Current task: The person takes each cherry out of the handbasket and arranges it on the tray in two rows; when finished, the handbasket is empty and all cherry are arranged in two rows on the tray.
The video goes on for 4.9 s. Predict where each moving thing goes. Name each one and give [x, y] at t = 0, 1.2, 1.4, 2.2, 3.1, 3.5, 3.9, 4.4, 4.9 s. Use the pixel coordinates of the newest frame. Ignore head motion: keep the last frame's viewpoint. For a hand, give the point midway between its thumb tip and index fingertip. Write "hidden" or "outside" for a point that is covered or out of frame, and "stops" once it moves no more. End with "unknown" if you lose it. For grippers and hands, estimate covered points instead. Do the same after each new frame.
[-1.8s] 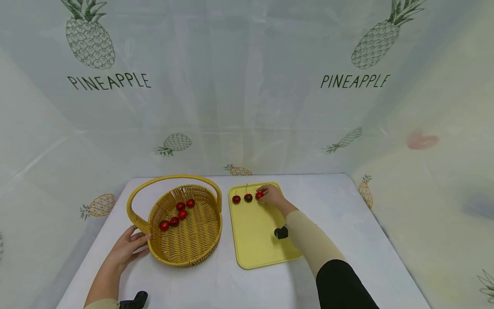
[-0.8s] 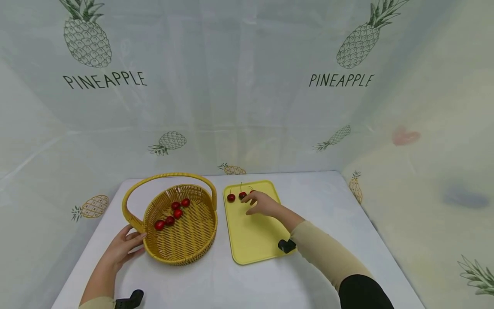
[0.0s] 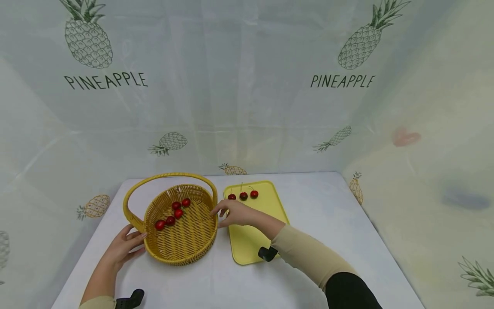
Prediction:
red cherry: [178, 214] [178, 214] [178, 214] [178, 214] [178, 216] [179, 215] [180, 215] [184, 217] [191, 221]
right hand: [214, 224] [182, 217] [179, 215] [176, 218] [172, 223] [174, 222] [176, 221] [180, 225] [186, 227]

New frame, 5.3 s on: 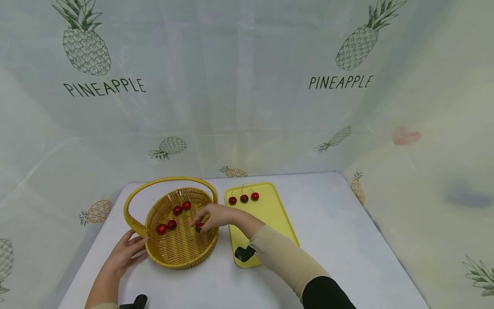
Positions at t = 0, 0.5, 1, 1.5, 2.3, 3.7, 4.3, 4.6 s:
red cherry: [199, 227] [212, 225] [228, 218] [244, 210] [261, 205] [267, 195] stops
right hand: [195, 233] [210, 232] [227, 223] [243, 213] [259, 206] [269, 197] stops

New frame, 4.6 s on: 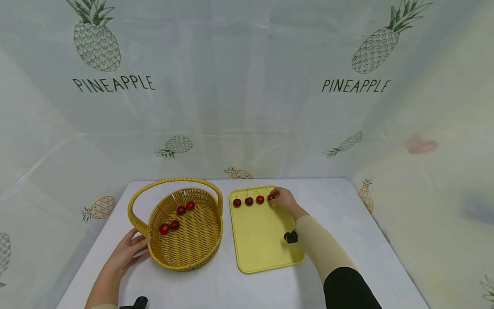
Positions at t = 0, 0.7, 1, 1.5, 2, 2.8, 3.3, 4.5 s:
right hand: [271, 201] [270, 199] [270, 199] [272, 197] [265, 204] [232, 222] [208, 231] [183, 219]

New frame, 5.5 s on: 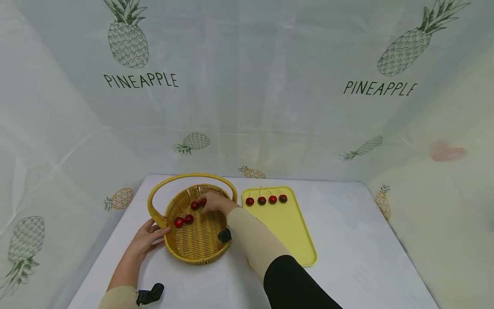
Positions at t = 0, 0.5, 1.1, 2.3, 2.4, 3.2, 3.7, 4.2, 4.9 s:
red cherry: [202, 203] [202, 207] [201, 213] [215, 226] [217, 226] [239, 223] [254, 218] [261, 215] [258, 215]
right hand: [196, 211] [197, 216] [196, 221] [211, 232] [213, 232] [236, 228] [254, 223] [261, 220] [257, 219]

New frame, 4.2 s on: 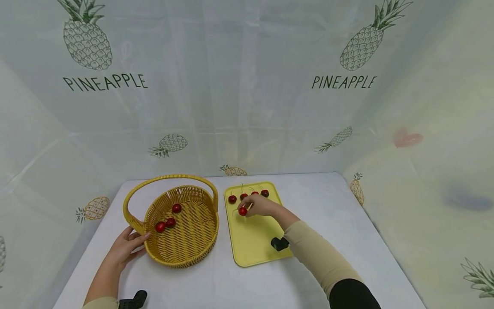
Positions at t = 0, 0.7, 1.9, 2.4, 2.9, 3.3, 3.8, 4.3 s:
right hand: [243, 216] [240, 216] [235, 217] [235, 217] [237, 215] [230, 216] [212, 227] [193, 233]

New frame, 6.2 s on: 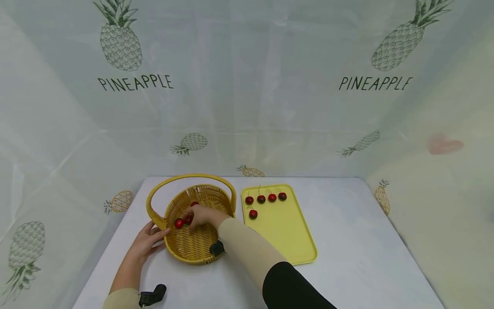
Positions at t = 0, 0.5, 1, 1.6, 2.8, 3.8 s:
red cherry: [188, 221] [188, 221] [191, 220] [199, 222] [229, 223] [256, 215]
right hand: [183, 228] [184, 229] [189, 227] [198, 227] [228, 229] [257, 220]

